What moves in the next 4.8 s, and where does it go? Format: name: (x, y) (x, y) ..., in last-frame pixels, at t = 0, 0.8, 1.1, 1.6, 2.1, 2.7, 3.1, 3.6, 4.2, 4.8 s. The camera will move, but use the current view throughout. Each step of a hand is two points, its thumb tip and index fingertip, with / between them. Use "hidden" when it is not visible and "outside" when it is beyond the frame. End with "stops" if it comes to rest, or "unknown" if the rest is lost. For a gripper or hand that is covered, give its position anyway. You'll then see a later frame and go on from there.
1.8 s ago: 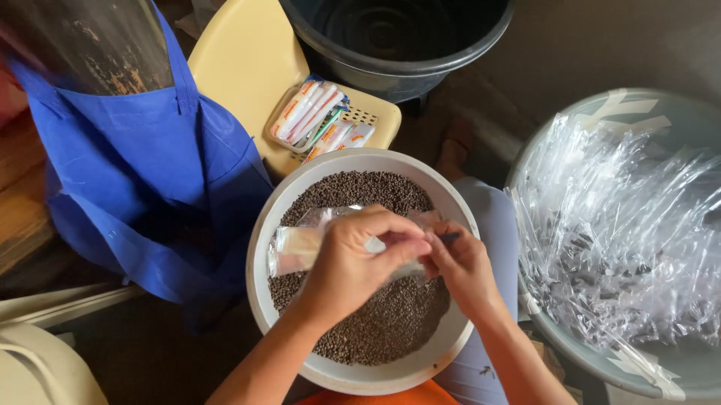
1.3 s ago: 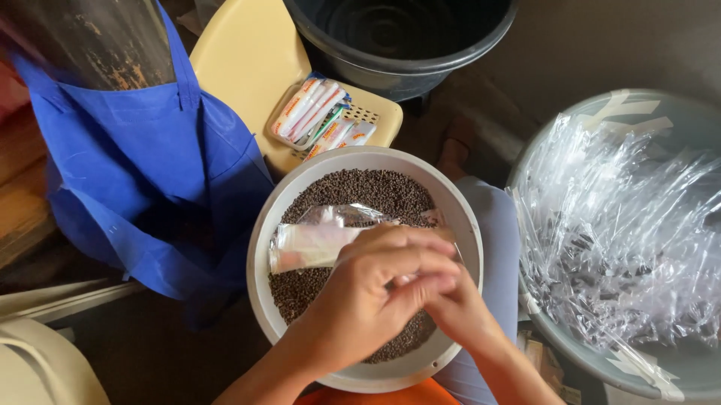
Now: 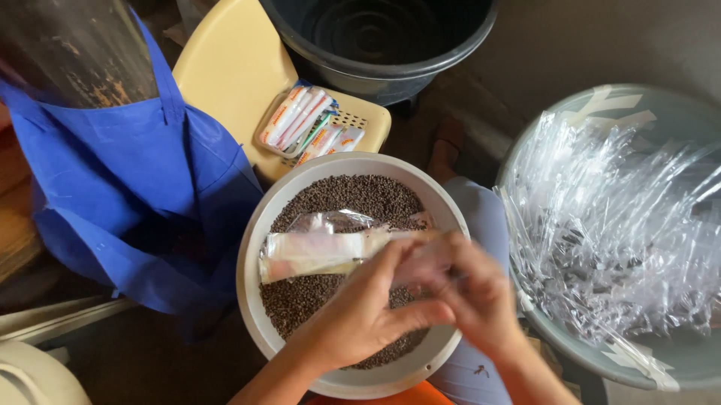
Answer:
small blue-handled spoon: (452, 273) (415, 330) (435, 247) (461, 276) (471, 301) (459, 277) (451, 262) (454, 255) (459, 244) hidden
narrow clear plastic bag: (422, 270) (388, 293) (417, 237) (422, 273) (413, 223) (551, 231) hidden hidden hidden hidden
narrow clear plastic bag: hidden hidden hidden hidden hidden hidden (427, 254) (398, 266) (411, 308) (413, 268)
left hand: (447, 319)/(436, 242) (382, 231)/(385, 216) (410, 272)/(418, 273) (419, 258)/(419, 252) (380, 170)/(385, 184) (431, 252)/(428, 258) (431, 253)/(435, 221) (434, 269)/(440, 259) (419, 329)/(401, 310) (455, 302)/(437, 230)
right hand: (419, 275)/(418, 263) (400, 319)/(381, 311) (418, 249)/(420, 254) (441, 285)/(434, 296) (448, 284)/(444, 284) (580, 256)/(561, 250) (435, 267)/(432, 270) (406, 268)/(395, 259) (461, 235)/(445, 254) (410, 287)/(404, 275)

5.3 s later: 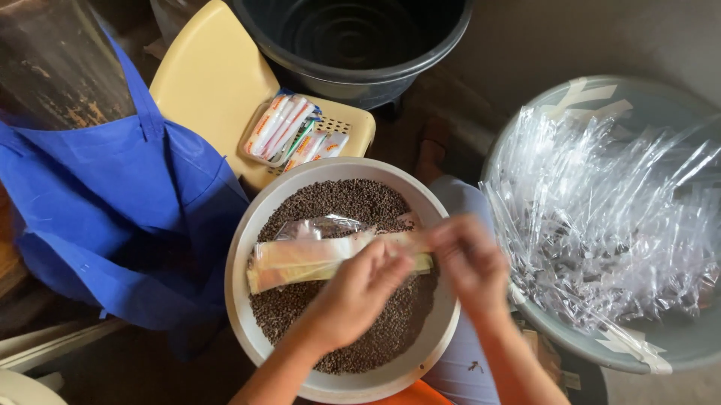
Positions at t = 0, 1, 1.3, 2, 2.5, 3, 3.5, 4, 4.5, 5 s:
small blue-handled spoon: hidden (423, 249) (431, 270) (568, 251) (514, 247) (434, 241) (423, 266) (431, 245) (437, 228) (445, 266)
narrow clear plastic bag: (408, 243) (404, 261) (376, 244) (539, 216) hidden hidden hidden hidden hidden hidden
narrow clear plastic bag: hidden hidden hidden hidden (413, 294) (394, 306) (391, 280) (379, 238) (419, 234) (404, 266)
left hand: (400, 258)/(404, 275) (406, 276)/(402, 269) (347, 215)/(352, 224) (420, 250)/(422, 247) (401, 317)/(377, 302) (399, 326)/(382, 313) (429, 308)/(419, 242) (379, 261)/(387, 239) (413, 246)/(425, 255) (404, 257)/(400, 257)
right hand: (436, 239)/(435, 238) (402, 257)/(401, 246) (408, 271)/(399, 266) (556, 244)/(557, 234) (384, 284)/(372, 267) (435, 235)/(420, 254) (408, 281)/(403, 271) (404, 297)/(403, 300) (417, 229)/(422, 237) (420, 269)/(414, 290)

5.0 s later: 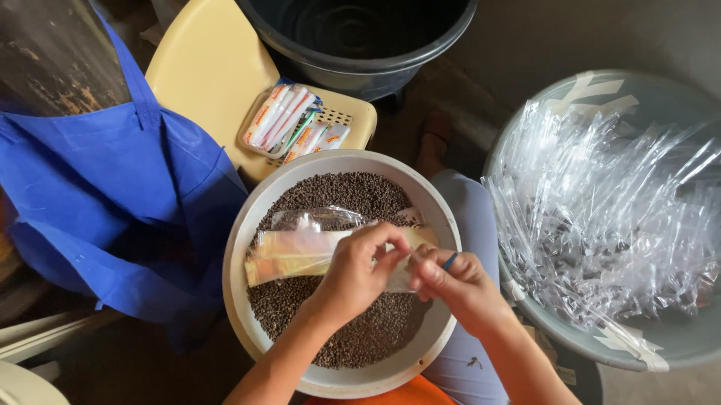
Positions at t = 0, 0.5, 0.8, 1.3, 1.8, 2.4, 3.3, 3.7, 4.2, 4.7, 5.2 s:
small blue-handled spoon: (448, 263) hidden hidden hidden (412, 247) (415, 248) (419, 251) (444, 261) hidden hidden hidden
narrow clear plastic bag: (408, 262) (394, 221) (523, 210) hidden hidden hidden hidden hidden hidden hidden hidden
narrow clear plastic bag: hidden hidden hidden hidden (376, 323) (381, 270) (392, 239) (411, 264) (368, 236) (542, 218) hidden
left hand: (407, 253)/(404, 253) (351, 170)/(354, 171) (415, 257)/(426, 249) (431, 267)/(438, 255) (388, 334)/(362, 321) (418, 274)/(384, 255) (407, 270)/(404, 279) (402, 280)/(397, 278) (321, 166)/(326, 174) (421, 250)/(423, 251) (410, 308)/(389, 294)
right hand: (424, 266)/(417, 287) (434, 279)/(436, 274) (555, 248)/(559, 242) (407, 275)/(401, 270) (406, 248)/(398, 269) (391, 307)/(381, 285) (403, 253)/(412, 249) (430, 268)/(440, 286) (406, 302)/(407, 307) (561, 247)/(569, 236) (375, 262)/(372, 250)

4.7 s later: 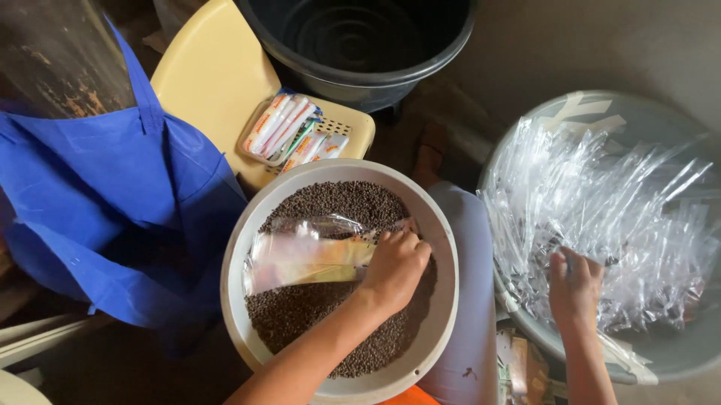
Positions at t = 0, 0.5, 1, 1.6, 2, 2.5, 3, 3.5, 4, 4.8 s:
small blue-handled spoon: hidden hidden (436, 240) (427, 247) (422, 251) (415, 256) (433, 262) (431, 269) (429, 277) (433, 267)
narrow clear plastic bag: hidden (414, 286) (385, 290) (393, 257) (370, 278) (387, 267) (391, 270) (484, 217) hidden hidden
narrow clear plastic bag: hidden hidden hidden hidden hidden hidden hidden hidden (405, 278) (394, 311)
left hand: (418, 257)/(420, 259) (412, 310)/(393, 295) (393, 337)/(375, 324) (430, 317)/(402, 227) (349, 237)/(357, 232) (383, 246)/(381, 239) (403, 288)/(397, 271) (376, 246)/(379, 258) (413, 268)/(415, 257) (409, 329)/(392, 299)
right hand: (553, 257)/(561, 247) (374, 268)/(371, 256) (437, 237)/(418, 252) (392, 288)/(388, 289) (422, 326)/(383, 310) (394, 261)/(388, 260) (407, 264)/(406, 236) (518, 267)/(514, 258) (412, 284)/(408, 252) (426, 269)/(416, 280)

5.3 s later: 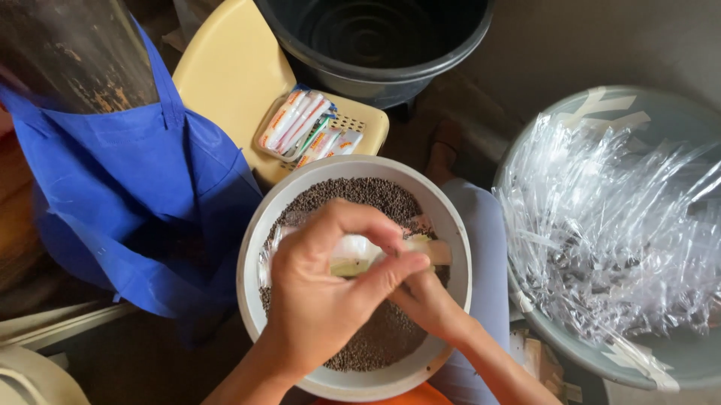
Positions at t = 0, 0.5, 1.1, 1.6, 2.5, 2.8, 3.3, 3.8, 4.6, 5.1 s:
small blue-handled spoon: hidden hidden hidden hidden hidden hidden hidden (452, 268) (446, 254) (442, 248)
narrow clear plastic bag: (394, 256) (396, 262) (410, 241) (403, 267) (556, 215) hidden hidden hidden hidden hidden
narrow clear plastic bag: hidden hidden hidden hidden hidden hidden (418, 302) (423, 292) (405, 245) (416, 238)
left hand: (420, 263)/(393, 237) (435, 282)/(419, 247) (383, 263)/(406, 248) (406, 277)/(407, 253) (434, 230)/(438, 240) (434, 242)/(436, 249) (408, 314)/(385, 296) (430, 313)/(413, 272) (377, 225)/(381, 224) (425, 260)/(424, 252)
right hand: (390, 298)/(384, 279) (413, 290)/(398, 257) (413, 292)/(410, 286) (410, 271)/(407, 265) (573, 252)/(580, 249) (584, 250)/(560, 244) (415, 252)/(407, 251) (464, 253)/(443, 265) (444, 273)/(444, 270) (420, 245)/(433, 248)

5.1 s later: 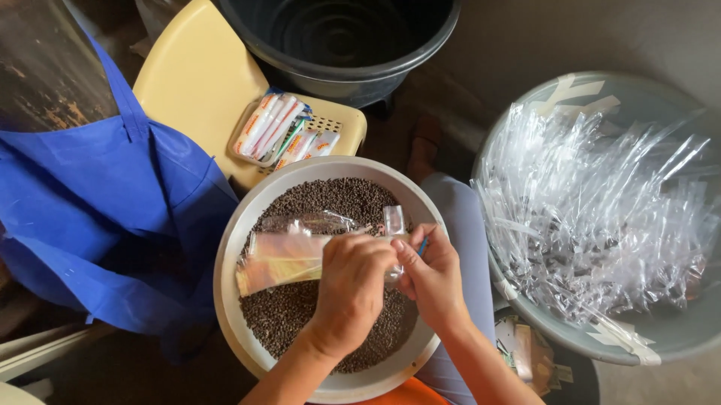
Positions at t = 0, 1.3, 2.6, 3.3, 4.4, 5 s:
small blue-handled spoon: (422, 246) hidden (424, 243) hidden hidden (434, 265)
narrow clear plastic bag: (394, 239) (546, 214) hidden hidden hidden hidden
narrow clear plastic bag: hidden hidden (379, 314) (404, 272) (408, 238) (397, 274)
left hand: (402, 260)/(400, 253) (414, 257)/(419, 255) (386, 333)/(364, 321) (417, 311)/(412, 257) (382, 282)/(388, 282) (385, 277)/(380, 273)
right hand: (400, 245)/(414, 246) (571, 241)/(567, 231) (427, 234)/(411, 251) (404, 271)/(400, 266) (411, 252)/(390, 243) (417, 271)/(406, 273)

